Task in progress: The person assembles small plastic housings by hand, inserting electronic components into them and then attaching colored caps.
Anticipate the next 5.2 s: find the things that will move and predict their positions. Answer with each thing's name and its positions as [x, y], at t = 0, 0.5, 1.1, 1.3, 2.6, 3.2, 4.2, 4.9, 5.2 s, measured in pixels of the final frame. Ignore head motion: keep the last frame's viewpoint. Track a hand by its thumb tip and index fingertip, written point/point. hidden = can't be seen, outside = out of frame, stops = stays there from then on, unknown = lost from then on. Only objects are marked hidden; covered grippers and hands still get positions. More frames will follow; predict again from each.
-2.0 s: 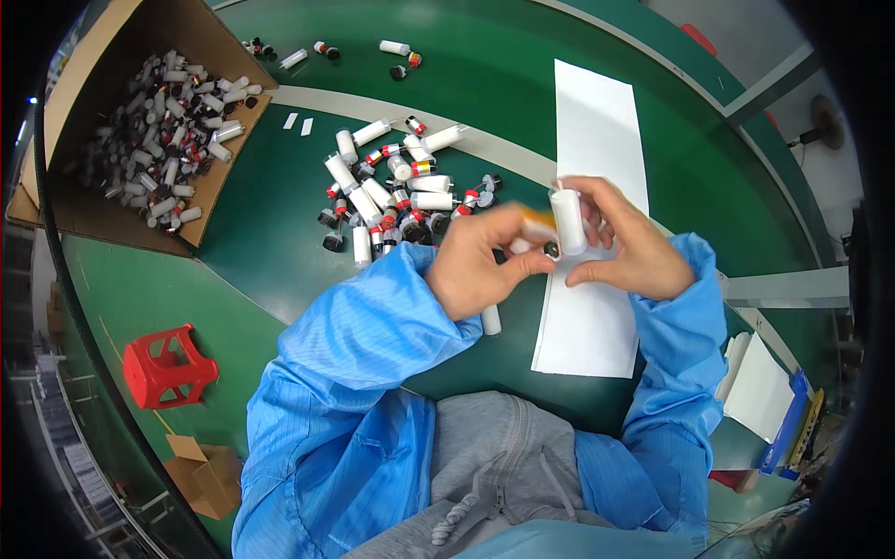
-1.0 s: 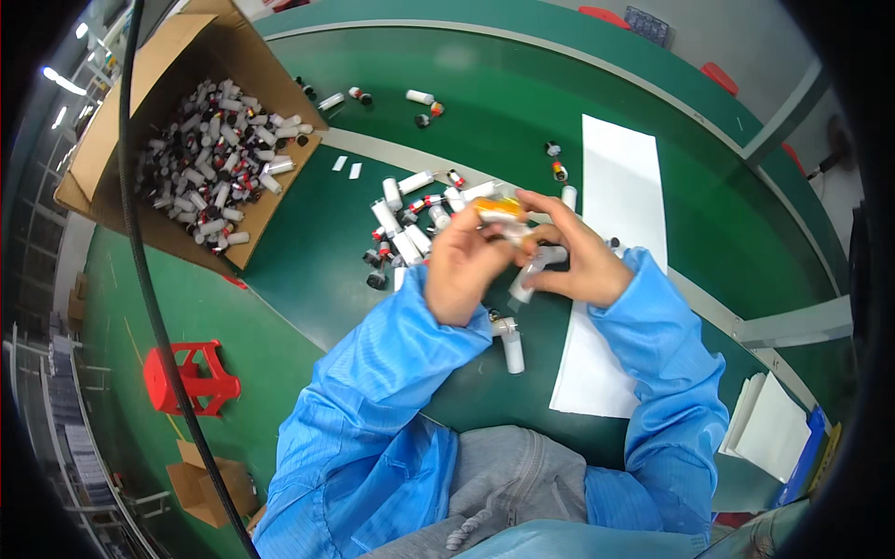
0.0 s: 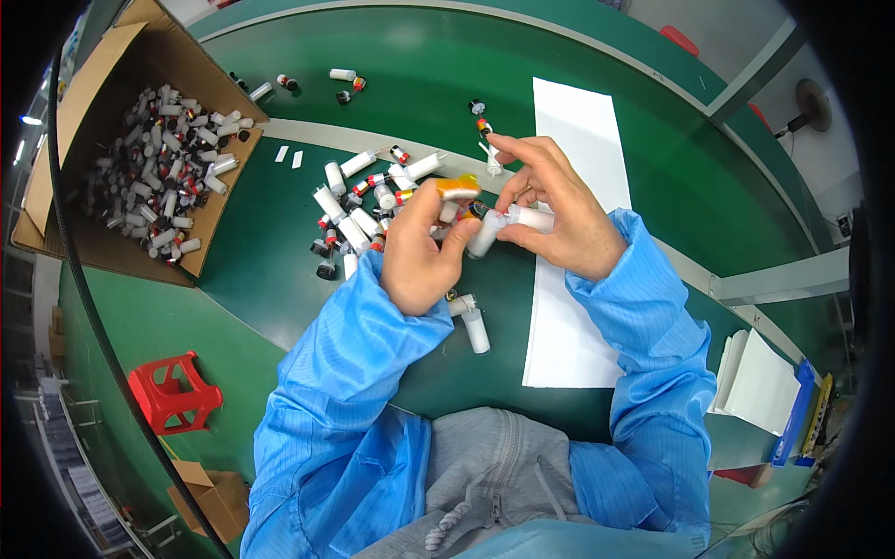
white cylinder assembly with wired battery and black cap: [531, 218] [499, 214] [525, 214] [531, 206] [548, 200] [513, 113] [449, 103] stops
white cylinder assembly with wired battery and black cap: [485, 233] [495, 177] [490, 172] [490, 172] [490, 172] [491, 175] [527, 223] [524, 208] [512, 209]
left hand: [475, 221]/[466, 196] [479, 219]/[474, 191] [483, 218]/[466, 200] [471, 208]/[475, 191] [495, 240]/[511, 221] [480, 255]/[481, 222] [481, 239]/[473, 217] [512, 276]/[538, 246] [516, 278]/[530, 240]
right hand: [510, 235]/[491, 142] [513, 197]/[549, 110] [512, 226]/[510, 151] [519, 215]/[515, 142] [502, 223]/[532, 174] [538, 169]/[532, 138] [517, 240]/[514, 233] [558, 270]/[556, 247] [552, 288]/[548, 265]

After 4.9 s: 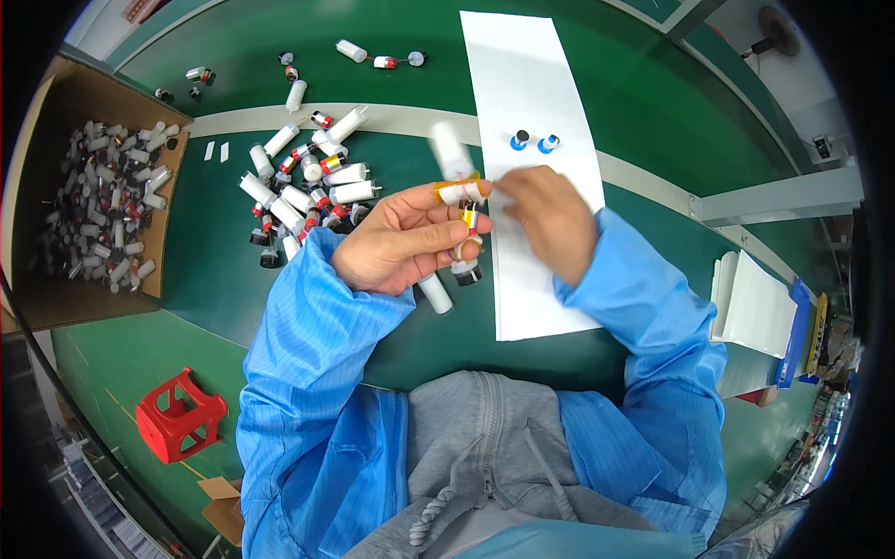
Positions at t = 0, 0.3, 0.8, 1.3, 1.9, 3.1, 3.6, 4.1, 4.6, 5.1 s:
white cylinder assembly with wired battery and black cap: [449, 150] [438, 152] [413, 144] [401, 140] [489, 176] outside stops
white cylinder assembly with wired battery and black cap: hidden hidden hidden hidden hidden [610, 137] [655, 105] [639, 97] [540, 28] [496, 14]
small white adhesive pad: hidden hidden hidden [460, 177] [482, 218] hidden hidden hidden hidden hidden
small white adhesive pad: hidden hidden hidden hidden hidden [521, 47] [532, 8] outside [559, 79] [492, 124]
small white adhesive pad: hidden hidden hidden hidden hidden hidden [580, 4] outside hidden hidden
left hand: [456, 228]/[482, 189] [464, 228]/[474, 183] [460, 213]/[459, 169] [457, 208]/[453, 161] [466, 226]/[489, 219] [457, 115]/[456, 68] [483, 141]/[491, 94] [482, 125]/[504, 108] [494, 124]/[508, 101] [500, 142]/[504, 105]
right hand: [515, 210]/[506, 185] [511, 230]/[503, 206] [518, 233]/[514, 213] [478, 180]/[468, 173] [487, 234]/[467, 205] [491, 188]/[487, 97] [539, 155]/[527, 79] [575, 133]/[533, 73] [582, 92]/[592, 64] [517, 118]/[543, 97]

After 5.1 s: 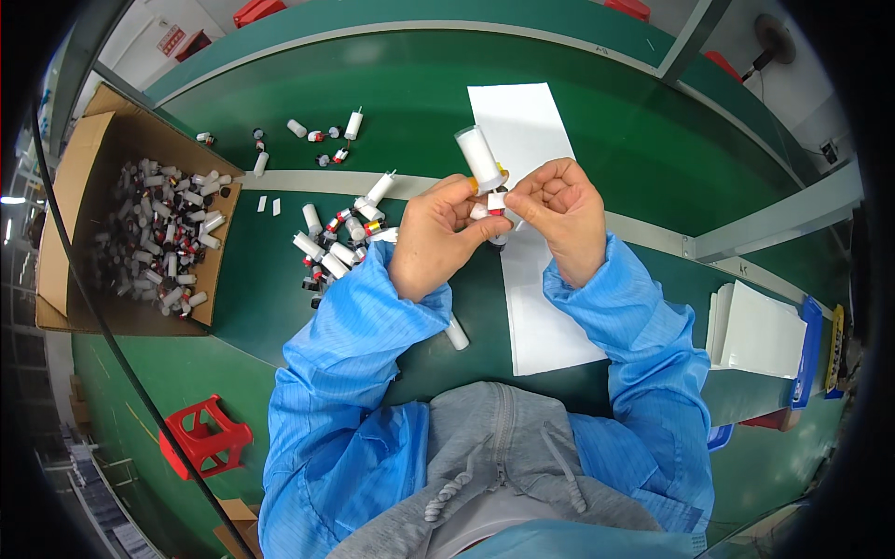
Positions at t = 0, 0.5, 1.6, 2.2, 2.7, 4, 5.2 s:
white cylinder assembly with wired battery and black cap: [478, 155] [504, 227] [314, 138] stops
white cylinder assembly with wired battery and black cap: hidden hidden [421, 183] [530, 181] [467, 159] [507, 193] [521, 167]
left hand: [502, 216]/[505, 185] [488, 200]/[480, 180] [416, 203]/[412, 186] [492, 189]/[509, 204] [489, 189]/[490, 187] [511, 226]/[508, 207] [507, 213]/[527, 200]
right hand: [514, 196]/[535, 176] [499, 215]/[508, 190] [517, 195]/[506, 160] [530, 179]/[511, 151] [518, 195]/[515, 183] [510, 210]/[510, 152] [546, 164]/[556, 137]

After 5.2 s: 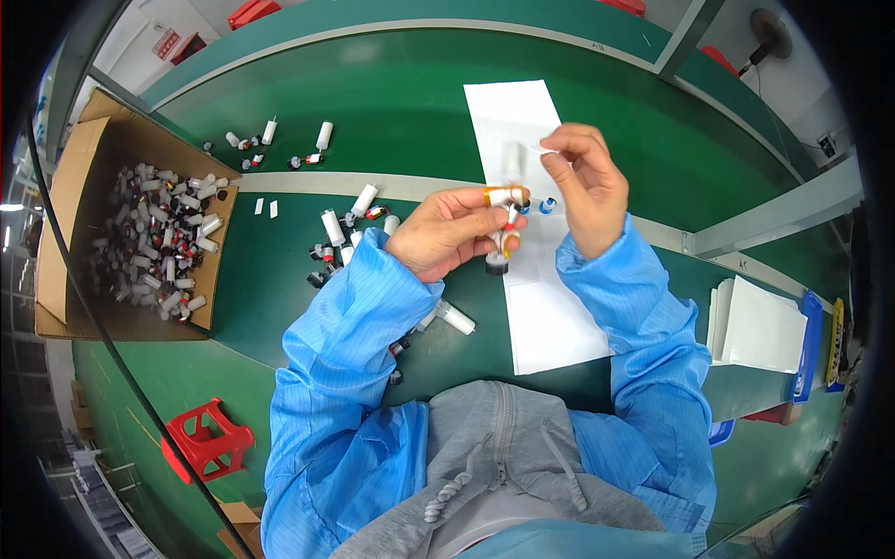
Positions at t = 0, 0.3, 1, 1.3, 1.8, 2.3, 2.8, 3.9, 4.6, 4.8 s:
white cylinder assembly with wired battery and black cap: [513, 164] [471, 133] [414, 134] [396, 122] stops
white cylinder assembly with wired battery and black cap: hidden hidden hidden hidden [480, 229] [519, 198] [533, 179] [515, 163] [517, 165] [508, 157]
left hand: [502, 211]/[523, 196] [492, 202]/[499, 170] [440, 166]/[413, 144] [363, 218]/[378, 195] [469, 198]/[461, 143] [463, 184]/[460, 157] [492, 211]/[511, 197] [501, 202]/[522, 192] [504, 206]/[523, 193] [507, 210]/[524, 192]
right hand: [542, 160]/[551, 133] [515, 192]/[505, 154] [501, 193]/[508, 174] [501, 203]/[498, 188] [482, 256]/[482, 167] [521, 205]/[498, 169] [549, 194]/[519, 167] [560, 237]/[562, 217] [564, 238]/[569, 229] [594, 248]/[598, 244]

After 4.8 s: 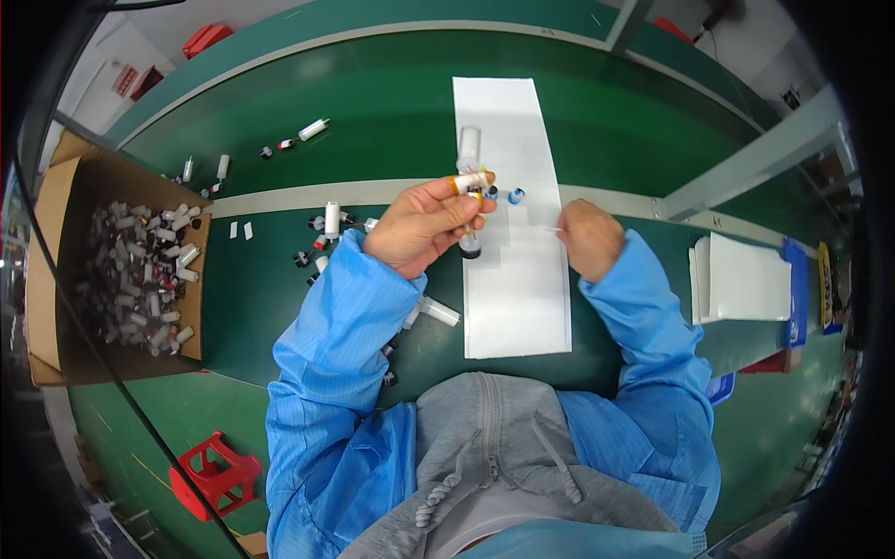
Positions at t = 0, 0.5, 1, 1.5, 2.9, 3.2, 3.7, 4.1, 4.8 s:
white cylinder assembly with wired battery and black cap: [468, 147] [440, 126] [496, 148] [333, 135] [280, 142] stops
white cylinder assembly with wired battery and black cap: hidden hidden hidden hidden [366, 189] [438, 179] [494, 152] [507, 158] [432, 118]
small white adhesive pad: [551, 229] [456, 183] [468, 193] hidden hidden hidden hidden hidden hidden
small white adhesive pad: hidden hidden hidden [457, 178] [433, 154] [431, 137] [476, 117] [488, 109] [485, 130]
small white adhesive pad: hidden hidden hidden hidden [462, 121] [473, 110] [506, 88] [517, 75] [480, 168]
left hand: [474, 200]/[489, 181] [470, 199]/[470, 161] [470, 196]/[477, 168] [403, 165]/[385, 134] [378, 208]/[383, 160] [454, 194]/[438, 154] [470, 201]/[457, 172] [455, 187]/[475, 173] [453, 181]/[471, 152]
right hand: [566, 226]/[569, 222] [473, 185]/[472, 179] [470, 191]/[469, 176] [465, 186]/[466, 157] [455, 203]/[469, 121] [455, 215]/[484, 111] [486, 168]/[512, 91] [512, 156]/[521, 79] [494, 159]/[483, 135]

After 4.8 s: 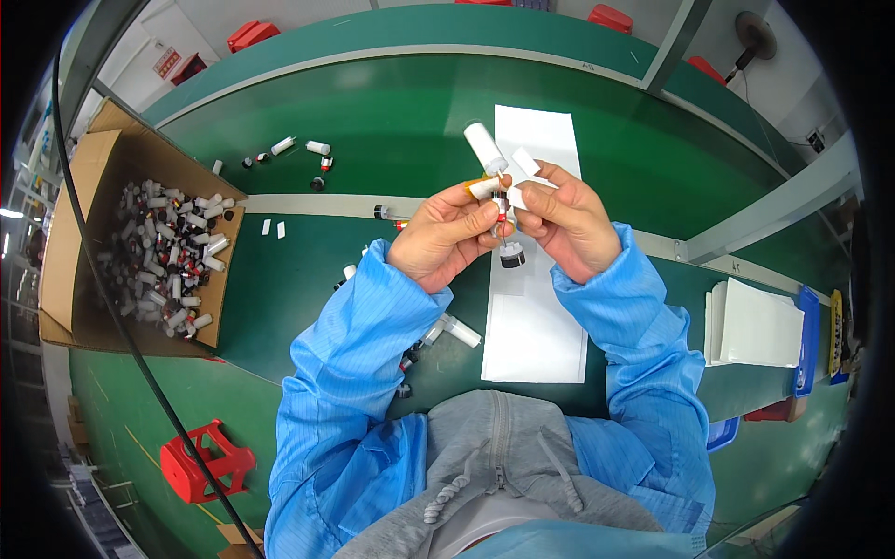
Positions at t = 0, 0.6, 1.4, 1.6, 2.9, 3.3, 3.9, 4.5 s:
white cylinder assembly with wired battery and black cap: [484, 147] [518, 157] [323, 162] stops
white cylinder assembly with wired battery and black cap: hidden hidden [454, 224] [475, 207] [498, 143] [524, 170] [408, 170] [364, 171]
white cylinder assembly with wired battery and black cap: [456, 253] [456, 253] [456, 253] [456, 253] [456, 253] [454, 255] [453, 258] [519, 182]
small white adhesive pad: [526, 161] [512, 162] [498, 163] [475, 164] [501, 192] hidden hidden hidden
small white adhesive pad: [517, 197] [496, 209] hidden hidden hidden hidden hidden hidden
left hand: [492, 207]/[511, 181] [499, 222]/[501, 205] [407, 230]/[410, 209] [456, 228]/[453, 200] [485, 196]/[500, 177] [493, 214]/[501, 191] [429, 192]/[417, 165] [482, 218]/[482, 183]
right hand: [533, 190]/[523, 166] [505, 206]/[530, 159] [492, 212]/[503, 169] [485, 220]/[491, 164] [516, 193]/[504, 201] [503, 206]/[503, 204] [464, 269]/[451, 243] [520, 177]/[506, 173]

